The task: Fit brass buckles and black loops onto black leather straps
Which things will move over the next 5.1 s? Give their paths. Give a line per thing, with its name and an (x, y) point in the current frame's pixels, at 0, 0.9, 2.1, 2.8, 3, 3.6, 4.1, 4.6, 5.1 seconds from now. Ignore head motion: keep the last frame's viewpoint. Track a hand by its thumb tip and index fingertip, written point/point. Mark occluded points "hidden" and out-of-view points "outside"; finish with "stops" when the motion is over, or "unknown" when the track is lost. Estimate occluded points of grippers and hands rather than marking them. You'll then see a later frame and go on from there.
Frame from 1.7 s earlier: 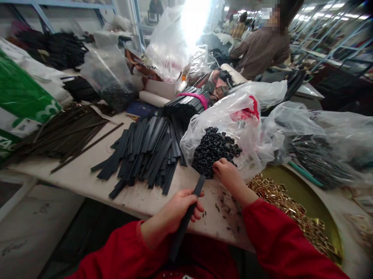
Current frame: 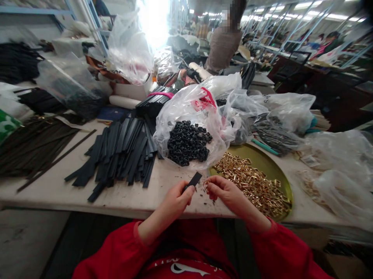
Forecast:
black leather strap: (189, 186) (178, 216) (189, 210) (183, 207) (176, 193) (175, 189) (178, 208) (183, 212) (185, 208)
brass buckle: (206, 184) (192, 203) (185, 217) (179, 205) hidden hidden hidden hidden hidden
small black loop: hidden hidden hidden hidden (188, 176) (180, 182) (192, 206) hidden hidden
left hand: (193, 187)/(194, 193) (180, 217)/(181, 225) (186, 219)/(185, 224) (184, 212)/(179, 208) (179, 197)/(182, 194) (179, 188)/(180, 196) (179, 213)/(181, 216) (183, 220)/(185, 219) (182, 217)/(184, 212)
right hand: (207, 184)/(206, 187) (194, 206)/(194, 199) (193, 207)/(192, 213) (180, 213)/(183, 212) (187, 173)/(186, 177) (181, 179)/(184, 183) (190, 199)/(187, 197) (184, 208)/(188, 211) (182, 211)/(187, 216)

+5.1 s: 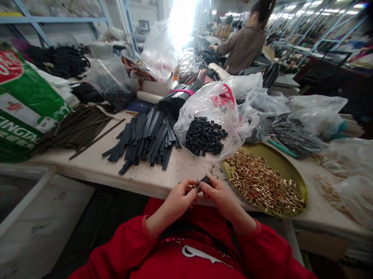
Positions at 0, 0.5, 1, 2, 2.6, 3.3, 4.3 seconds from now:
black leather strap: (202, 183) (201, 182) (199, 183) (201, 184) (202, 183) (201, 189) (192, 179)
left hand: (198, 189)/(199, 187) (198, 189)/(193, 186) (197, 190)/(193, 182) (198, 190)/(199, 189) (199, 190)/(201, 184) (196, 195)/(198, 186) (191, 180)/(189, 184)
right hand: (199, 183)/(203, 189) (197, 186)/(198, 188) (197, 188)/(197, 191) (199, 185)/(203, 190) (201, 183)/(204, 189) (198, 189)/(199, 190) (205, 177)/(200, 172)

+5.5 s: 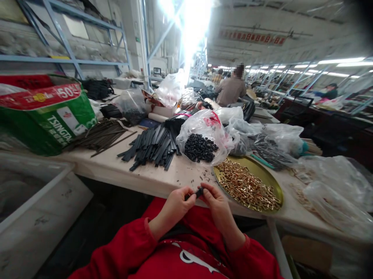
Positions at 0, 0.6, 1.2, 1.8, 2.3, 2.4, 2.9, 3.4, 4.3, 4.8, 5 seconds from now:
black leather strap: (195, 195) (196, 189) (184, 169) (186, 168) (192, 181) (194, 183) (195, 189) (192, 176) (193, 169) (186, 170) (187, 168)
brass buckle: hidden hidden (192, 176) (199, 172) hidden hidden hidden hidden hidden hidden hidden
small black loop: (200, 191) (195, 180) (190, 172) (190, 170) (194, 182) (195, 184) (194, 181) (193, 178) hidden hidden hidden
left hand: (195, 197)/(195, 202) (195, 192)/(200, 191) (189, 172)/(186, 172) (190, 170)/(191, 171) (195, 182)/(195, 184) (196, 185)/(196, 186) (194, 192)/(200, 191) (192, 180)/(194, 180) (193, 171)/(189, 178) (168, 146)/(167, 147) (165, 143)/(166, 145)
right hand: (204, 191)/(201, 185) (201, 188)/(200, 190) (190, 166)/(190, 171) (192, 166)/(196, 166) (195, 181)/(196, 182) (197, 184)/(196, 184) (198, 191)/(196, 191) (195, 178)/(194, 179) (196, 171)/(193, 171) (197, 171)/(197, 171) (200, 170)/(200, 168)

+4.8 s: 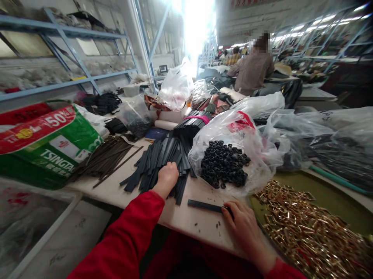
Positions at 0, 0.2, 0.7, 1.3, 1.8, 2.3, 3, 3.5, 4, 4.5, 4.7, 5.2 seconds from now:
black leather strap: hidden hidden (205, 253) (205, 224) (200, 197) (198, 211) (208, 234) (207, 234) (225, 245) (221, 243) (218, 247) (220, 227)
brass buckle: hidden hidden hidden hidden hidden hidden hidden hidden hidden hidden (270, 214) (240, 241)
small black loop: hidden hidden hidden (231, 175) (236, 177) (243, 208) (251, 231) (249, 231) hidden hidden hidden hidden
left hand: (178, 169)/(177, 170) (173, 166)/(175, 167) (218, 235)/(213, 233) (209, 208)/(210, 206) (198, 193)/(193, 192) (198, 209)/(191, 210) (206, 233)/(201, 233) (213, 233)/(206, 234) (227, 238)/(232, 235) (235, 226)/(234, 233) (233, 230)/(233, 236) (224, 231)/(225, 237)
right hand: (224, 209)/(223, 206) (229, 210)/(228, 204) (229, 184)/(223, 184) (231, 177)/(230, 174) (235, 177)/(236, 176) (244, 204)/(240, 203) (252, 227)/(247, 229) (249, 225)/(245, 229) (236, 233)/(237, 242) (271, 216)/(275, 221) (273, 216)/(274, 221) (236, 241)/(231, 230)

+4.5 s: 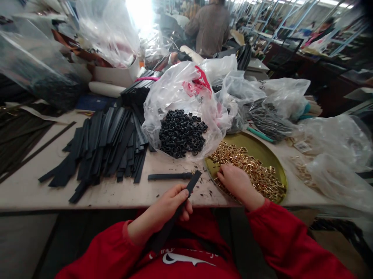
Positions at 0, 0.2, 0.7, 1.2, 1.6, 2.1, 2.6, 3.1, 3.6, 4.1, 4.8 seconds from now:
black leather strap: (178, 210) (176, 214) (177, 196) (180, 200) (181, 208) (179, 222) (179, 217) (187, 200) (189, 210) (180, 200) (178, 177)
brass buckle: hidden (219, 171) (194, 203) (191, 211) (193, 203) (190, 204) (193, 195) (183, 203) (180, 210) (174, 198) hidden
left hand: (190, 190)/(191, 196) (189, 194)/(190, 199) (180, 199)/(181, 203) (182, 208)/(185, 209) (178, 214)/(178, 223) (179, 219)/(184, 232) (181, 215)/(186, 225) (184, 207)/(185, 215) (186, 215)/(182, 224) (183, 205)/(182, 195) (179, 177)/(182, 181)
right hand: (219, 172)/(222, 175) (221, 172)/(222, 175) (190, 205)/(187, 195) (193, 216)/(187, 199) (195, 206)/(190, 192) (191, 205)/(196, 206) (193, 195)/(196, 199) (185, 201)/(186, 201) (188, 212)/(190, 216) (192, 192)/(189, 202) (192, 161)/(193, 163)

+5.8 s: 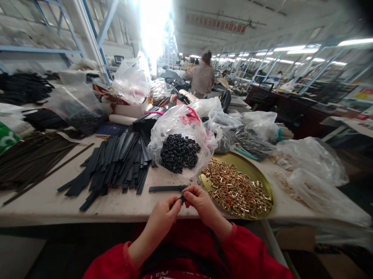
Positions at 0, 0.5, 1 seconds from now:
left hand: (182, 200)/(184, 210) (178, 203)/(181, 196) (180, 206)/(176, 207)
right hand: (184, 193)/(185, 194) (181, 198)/(184, 200) (180, 205)/(180, 208)

